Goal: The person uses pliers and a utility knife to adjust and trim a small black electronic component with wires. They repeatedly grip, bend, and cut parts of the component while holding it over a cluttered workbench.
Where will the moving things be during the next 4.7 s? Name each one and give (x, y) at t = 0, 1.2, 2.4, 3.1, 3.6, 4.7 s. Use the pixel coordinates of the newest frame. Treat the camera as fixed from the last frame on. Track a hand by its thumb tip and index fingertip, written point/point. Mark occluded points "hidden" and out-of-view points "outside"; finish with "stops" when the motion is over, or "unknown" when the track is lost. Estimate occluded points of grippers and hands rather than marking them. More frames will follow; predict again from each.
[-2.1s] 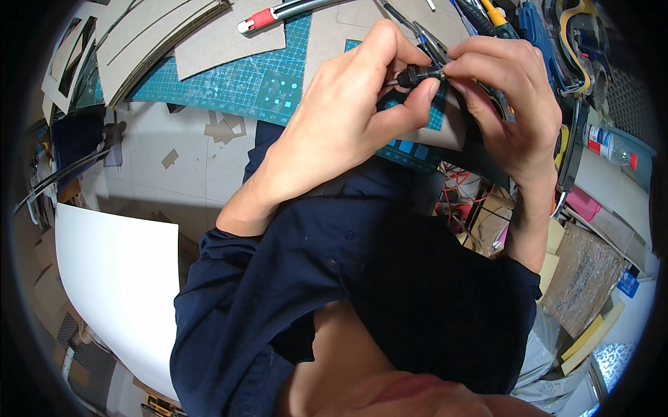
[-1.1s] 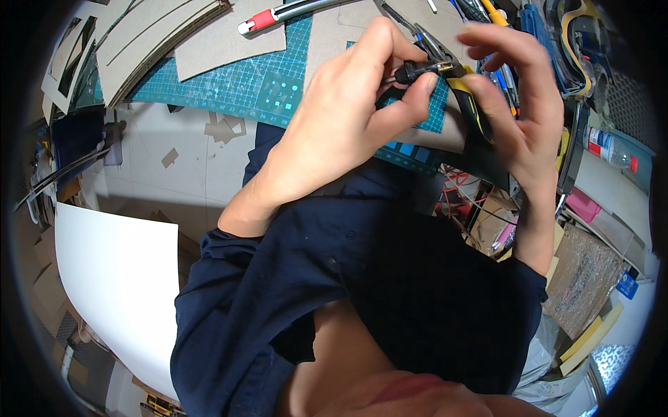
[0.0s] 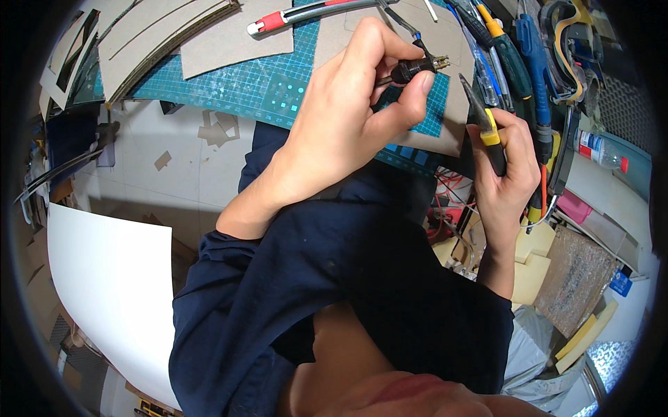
small black electronic component: (409, 70) (413, 72) (424, 64) (407, 62) (407, 63) (406, 34)
yellow and black needle-nose pliers: (485, 125) (478, 115) (479, 126) (486, 124) (477, 119) (503, 118)
left hand: (424, 80)/(411, 58) (420, 86)/(415, 72) (423, 78)/(411, 52) (422, 73)/(405, 56) (421, 74)/(414, 63) (386, 37)/(388, 43)
right hand: (474, 136)/(488, 131) (471, 130)/(484, 117) (473, 150)/(486, 136) (474, 144)/(485, 131) (469, 141)/(479, 121) (482, 131)/(504, 126)

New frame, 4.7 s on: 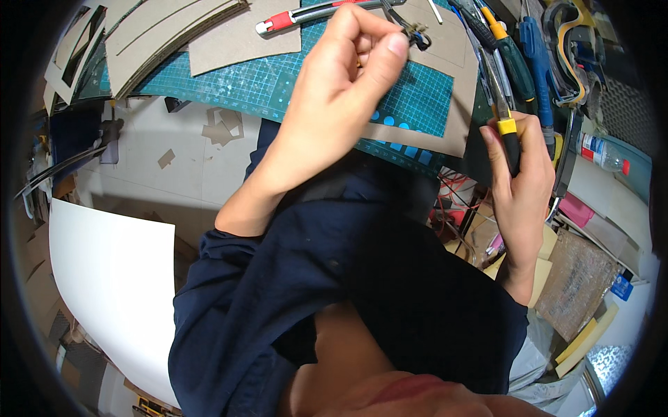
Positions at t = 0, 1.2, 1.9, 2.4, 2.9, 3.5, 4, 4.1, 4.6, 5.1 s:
small black electronic component: (411, 35) (411, 94) (434, 99) (421, 100) (419, 97) (441, 72) (446, 88) (445, 88) (442, 90) (458, 77)
yellow and black needle-nose pliers: (505, 119) (508, 114) (496, 74) (511, 70) (500, 61) (495, 142) (492, 140) (492, 140) (496, 141) (497, 140)
left hand: (392, 38)/(393, 44) (406, 102)/(414, 75) (390, 104)/(413, 83) (410, 108)/(422, 82) (426, 107)/(426, 78) (441, 96)/(440, 55) (446, 109)/(449, 68) (444, 110)/(449, 68) (441, 109)/(450, 72) (443, 99)/(456, 68)
right hand: (485, 132)/(506, 127) (490, 128)/(498, 132) (454, 93)/(453, 60) (462, 85)/(467, 50) (465, 78)/(473, 43) (475, 151)/(487, 144) (474, 149)/(488, 140) (474, 150)/(488, 139) (480, 149)/(493, 139) (484, 154)/(493, 143)

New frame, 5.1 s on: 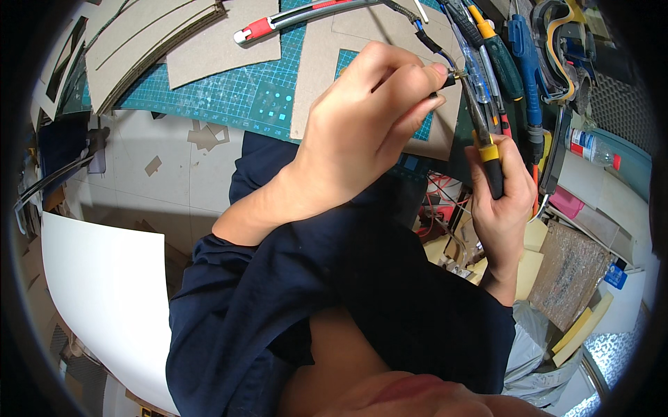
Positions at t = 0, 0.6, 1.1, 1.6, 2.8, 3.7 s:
small black electronic component: (445, 81) (442, 70) (416, 69) (405, 64) (409, 77) (409, 68)
yellow and black needle-nose pliers: (485, 143) (484, 137) (477, 132) (478, 121) (424, 149) (436, 154)
left hand: (429, 103)/(443, 73) (425, 94)/(445, 65) (419, 89)/(412, 52) (405, 85)/(401, 45) (414, 94)/(412, 46) (412, 88)/(412, 58)
right hand: (472, 157)/(481, 146) (471, 155)/(484, 146) (461, 154)/(474, 145) (472, 138)/(493, 149) (443, 167)/(416, 210) (442, 178)/(401, 175)

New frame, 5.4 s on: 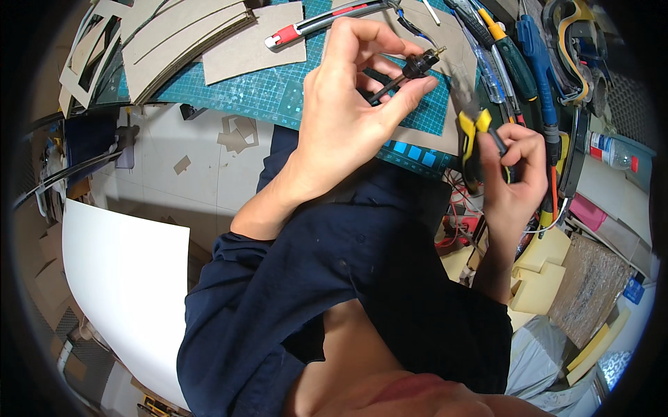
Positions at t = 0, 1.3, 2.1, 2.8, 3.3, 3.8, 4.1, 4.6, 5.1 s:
small black electronic component: (417, 66) (419, 72) (419, 77) stops
yellow and black needle-nose pliers: (474, 118) (444, 137) (448, 127) (451, 111) stops
left hand: (427, 86)/(393, 47) (412, 90)/(384, 51) (418, 94)/(385, 52) (418, 94)/(388, 56) (420, 93)/(390, 54) (416, 94)/(391, 57) (416, 98)/(392, 60) (418, 96)/(393, 58) (412, 100)/(395, 58)
right hand: (480, 138)/(503, 150) (470, 177)/(416, 149) (481, 159)/(433, 180) (484, 144)/(452, 176) (476, 144)/(423, 129) (488, 126)/(430, 118) (486, 114)/(421, 138) (482, 116)/(416, 134) (434, 150)/(419, 151)

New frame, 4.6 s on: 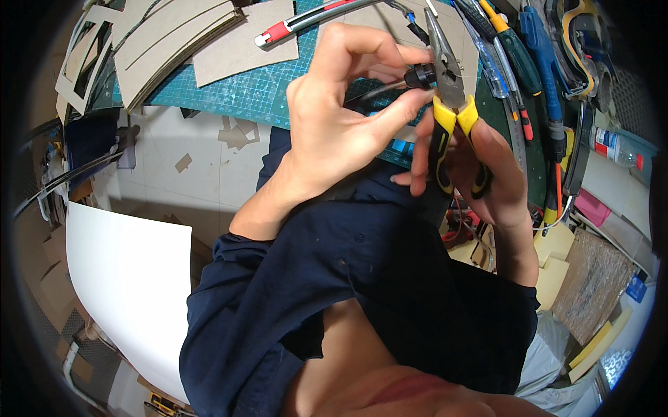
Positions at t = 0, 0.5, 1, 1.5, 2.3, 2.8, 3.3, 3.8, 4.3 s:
small black electronic component: (422, 76) (421, 77) (419, 74) (424, 77) (423, 77) (421, 77) (417, 93) (376, 133) (367, 126)
yellow and black needle-nose pliers: (454, 105) (455, 106) (450, 104) (456, 106) (457, 104) (449, 105) (443, 117) (399, 152) (392, 145)
left hand: (419, 92)/(391, 53) (412, 96)/(394, 53) (411, 94)/(393, 51) (417, 95)/(400, 49) (415, 95)/(399, 50) (413, 96)/(399, 50) (393, 129)/(358, 87) (382, 196)/(399, 191) (401, 180)/(364, 206)
right hand: (487, 114)/(417, 132) (436, 150)/(420, 150) (423, 137)/(429, 156) (443, 137)/(399, 137) (456, 136)/(418, 152) (424, 134)/(427, 156) (412, 144)/(396, 158) (374, 188)/(368, 200) (375, 170)/(360, 176)

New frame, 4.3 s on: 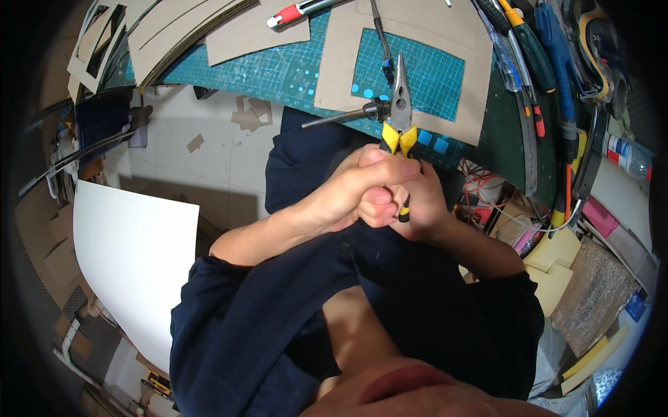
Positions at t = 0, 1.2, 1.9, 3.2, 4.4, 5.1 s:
small black electronic component: (377, 109) (374, 99) (391, 59) (428, 54) (425, 70) (418, 77)
yellow and black needle-nose pliers: (400, 129) (404, 124) (508, 132) (502, 96) stops
left hand: (407, 165)/(369, 189) (372, 118)/(383, 88) (389, 78)/(394, 45) (426, 85)/(418, 31) (416, 41)/(419, 36) (402, 32)/(423, 41)
right hand: (383, 154)/(368, 160) (393, 153)/(342, 160) (477, 155)/(490, 131) (432, 65)/(437, 37) (433, 83)/(442, 51) (437, 77)/(448, 66)

